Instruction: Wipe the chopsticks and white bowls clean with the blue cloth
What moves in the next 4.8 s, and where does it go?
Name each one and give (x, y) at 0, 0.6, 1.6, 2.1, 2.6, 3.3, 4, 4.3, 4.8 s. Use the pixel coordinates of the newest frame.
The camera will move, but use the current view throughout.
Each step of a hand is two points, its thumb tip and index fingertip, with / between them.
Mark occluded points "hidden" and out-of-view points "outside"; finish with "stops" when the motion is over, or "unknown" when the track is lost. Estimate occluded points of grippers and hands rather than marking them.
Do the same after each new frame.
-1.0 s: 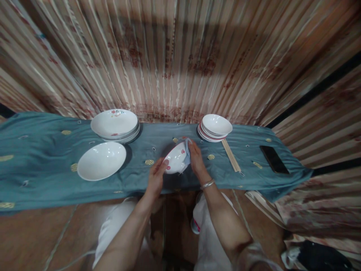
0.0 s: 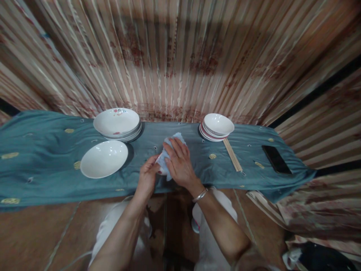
small white bowl with red flowers: (166, 161) (169, 159) (178, 156) (172, 158) (170, 159) (173, 156) (178, 153) (175, 156) (173, 158)
blue cloth: (170, 153) (179, 158) (187, 152) (179, 158) (176, 148) (184, 155) (187, 151) (184, 154) (176, 153)
left hand: (163, 163)/(164, 157) (163, 161)/(162, 159) (168, 156)/(173, 156) (165, 157)/(166, 154) (165, 160)/(165, 155) (164, 157)/(165, 156) (168, 160)/(169, 156) (167, 160)/(168, 155) (170, 160)/(171, 161)
right hand: (165, 160)/(161, 144) (182, 146)/(178, 140) (188, 139)/(183, 135) (181, 148)/(176, 137) (166, 162)/(161, 149) (186, 145)/(181, 140) (191, 140)/(186, 137) (187, 141)/(182, 136) (176, 156)/(173, 141)

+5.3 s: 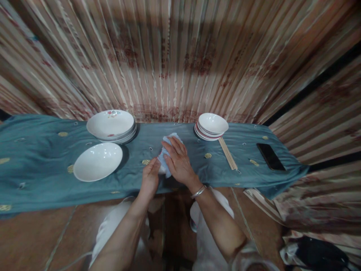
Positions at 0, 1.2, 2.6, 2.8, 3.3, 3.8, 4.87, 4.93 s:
small white bowl with red flowers: (166, 160) (159, 153) (158, 151) (161, 155) (165, 156) (163, 154) (158, 151) (158, 151)
blue cloth: (168, 153) (171, 159) (162, 148) (162, 156) (176, 154) (176, 155) (167, 165) (168, 165)
left hand: (163, 160)/(164, 161) (144, 155)/(148, 147) (155, 154)/(154, 157) (157, 156)/(158, 159) (157, 157)/(160, 160) (156, 156)/(157, 158) (150, 153)/(152, 154) (150, 153)/(152, 154)
right hand: (165, 156)/(160, 143) (176, 153)/(176, 142) (157, 160)/(154, 144) (165, 153)/(163, 138) (177, 145)/(173, 139) (177, 148)/(171, 146) (170, 157)/(167, 162) unknown

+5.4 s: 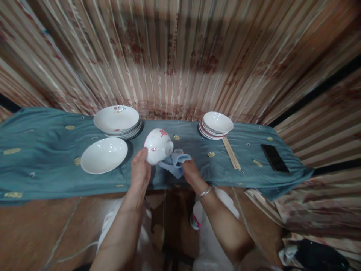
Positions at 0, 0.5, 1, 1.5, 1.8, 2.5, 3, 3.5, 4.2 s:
blue cloth: (175, 163) (170, 160) (164, 166) (166, 159) (167, 158) (164, 166) (169, 160) (166, 163) (170, 157)
left hand: (149, 147)/(150, 148) (152, 148)/(153, 148) (147, 146)/(149, 147) (152, 148)/(153, 148) (151, 148)/(152, 149) (151, 148)/(152, 149) (156, 148)/(156, 148) (153, 147)/(154, 148) (159, 150)/(159, 150)
right hand: (177, 156)/(176, 153) (174, 158)/(172, 147) (171, 164)/(165, 152) (172, 162)/(168, 147) (172, 161)/(169, 147) (170, 164)/(166, 151) (174, 160)/(172, 145) (171, 162)/(167, 151) (172, 159)/(166, 150)

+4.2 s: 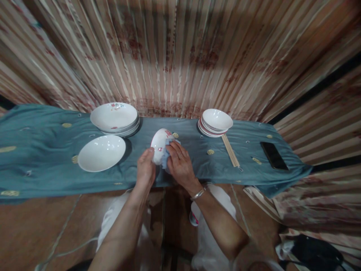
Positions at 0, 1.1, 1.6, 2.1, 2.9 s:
small white bowl with red flowers: (162, 146) (169, 147) (172, 148) (176, 154) (176, 156)
blue cloth: (168, 154) hidden (177, 166) (203, 158) (182, 162)
left hand: (157, 147)/(157, 148) (162, 150)/(165, 154) (167, 152)/(168, 158) (178, 162)/(180, 165) (184, 179)/(185, 179)

